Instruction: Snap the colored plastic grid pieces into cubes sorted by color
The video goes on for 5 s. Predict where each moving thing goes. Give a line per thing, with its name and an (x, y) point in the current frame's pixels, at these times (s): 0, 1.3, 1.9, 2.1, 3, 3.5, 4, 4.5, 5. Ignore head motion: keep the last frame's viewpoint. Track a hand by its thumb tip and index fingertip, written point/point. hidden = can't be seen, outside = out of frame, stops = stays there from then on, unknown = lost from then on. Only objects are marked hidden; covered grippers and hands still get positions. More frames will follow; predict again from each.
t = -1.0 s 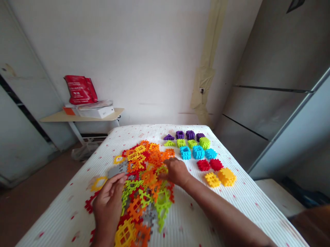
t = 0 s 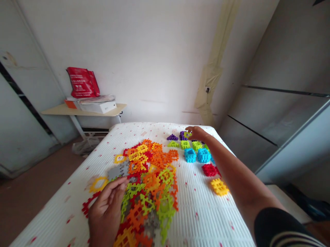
lime green square grid piece: (188, 134) (187, 136) (198, 141) stops
lime green square frame piece: (167, 176) (167, 176) (167, 176) (167, 176) (167, 176) (165, 176) (177, 156) (184, 143) hidden
right hand: (190, 139)/(185, 130) (190, 140)/(184, 131) (203, 145)/(193, 136) (203, 145)/(193, 137) (190, 148)/(181, 142) (169, 182)/(159, 176) unknown

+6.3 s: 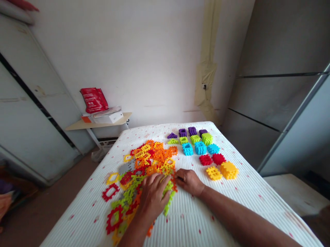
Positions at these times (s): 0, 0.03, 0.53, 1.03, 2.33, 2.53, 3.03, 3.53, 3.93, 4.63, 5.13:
lime green square frame piece: hidden hidden (150, 173) (147, 175) (162, 177) (168, 163) (182, 138) stops
left hand: (167, 189)/(171, 176) (167, 188)/(170, 175) (149, 177)/(143, 165) (141, 178)/(142, 170) (159, 183)/(161, 173) (161, 183)/(159, 169) (158, 183)/(160, 171) (157, 182)/(160, 171) (161, 186)/(165, 184) (160, 185)/(164, 184) (159, 185)/(164, 181)
right hand: (177, 180)/(176, 182) (177, 180)/(176, 182) (177, 179)/(176, 182) (178, 180)/(175, 183) (163, 184)/(163, 175) (169, 169)/(171, 157) (181, 139)/(185, 137) (179, 140)/(183, 137) (171, 161)/(167, 160) (174, 176)/(169, 172) (175, 171)/(171, 166)

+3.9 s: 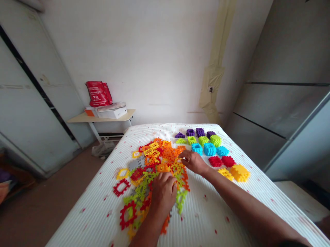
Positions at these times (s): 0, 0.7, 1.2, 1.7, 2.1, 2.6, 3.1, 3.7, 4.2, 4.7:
lime green square frame piece: (177, 169) (178, 170) (179, 169) (177, 167) (176, 169) (174, 169) (170, 172) (170, 170) (191, 135) (192, 137)
left hand: (173, 184)/(177, 182) (173, 183)/(176, 182) (172, 182)/(176, 179) (172, 179)/(171, 171) (170, 177)/(169, 171) (167, 176)/(167, 172) (165, 174)/(161, 166) (168, 175)/(163, 173) stops
right hand: (183, 159)/(178, 159) (184, 175)/(179, 171) (187, 170)/(182, 165) (184, 170)/(185, 166) (183, 172)/(183, 169) (182, 172)/(181, 174) (181, 176)/(178, 178) (172, 178)/(174, 170) (190, 140)/(193, 136) unknown

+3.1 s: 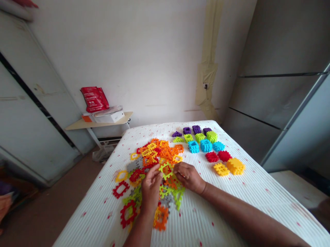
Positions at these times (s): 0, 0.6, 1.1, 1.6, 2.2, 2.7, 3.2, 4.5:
lime green square frame piece: (166, 171) (166, 169) (186, 133) (187, 135) stops
lime green square grid piece: hidden hidden hidden hidden hidden (171, 182) (171, 179) (169, 174)
left hand: (162, 173)/(158, 165) (165, 174)/(160, 172) (163, 173)/(161, 170) (163, 173)/(161, 171) (157, 173)/(158, 171) (161, 174)/(163, 172) (162, 175)/(164, 172) (164, 173)/(163, 167)
right hand: (177, 173)/(174, 175) (169, 176)/(170, 169) (185, 138)/(189, 134) unknown

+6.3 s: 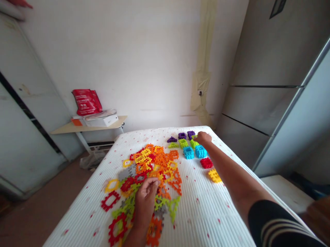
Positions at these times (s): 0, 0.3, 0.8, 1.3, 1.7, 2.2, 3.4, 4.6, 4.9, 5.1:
lime green triangle piece: (161, 202) (161, 202) (161, 202) (157, 200) (157, 193) (160, 175) (161, 180) (171, 145) stops
left hand: (158, 182)/(157, 181) (153, 180)/(154, 179) (144, 180)/(144, 174) (144, 184)/(145, 176) (148, 184)/(152, 178) (161, 187)/(162, 177) (159, 185)/(156, 170) (147, 181)/(145, 173) stops
right hand: (194, 139)/(198, 137) (192, 142)/(195, 138) (177, 151)/(176, 150) (164, 208)/(162, 199) (165, 192)/(166, 194) (169, 179)/(169, 182) (165, 185)/(161, 180) (173, 145)/(171, 141) (172, 146)/(170, 141) (169, 142)/(168, 139)

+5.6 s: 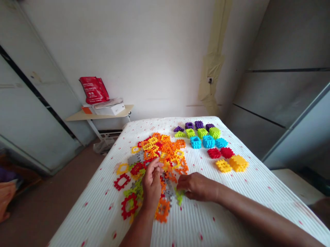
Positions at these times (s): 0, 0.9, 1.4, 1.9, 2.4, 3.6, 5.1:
lime green triangle piece: (180, 195) (179, 133) stops
left hand: (158, 167)/(158, 159) (157, 168)/(158, 161) (155, 170)/(157, 162) (160, 168)/(167, 164) (125, 166)/(129, 163) (127, 179)/(131, 175) (126, 179)/(131, 175)
right hand: (187, 193)/(180, 195) (179, 132)/(179, 129) (181, 133)/(180, 131) (173, 160)/(172, 163) (150, 240)/(138, 219) (171, 180)/(169, 172) (160, 164)/(161, 161)

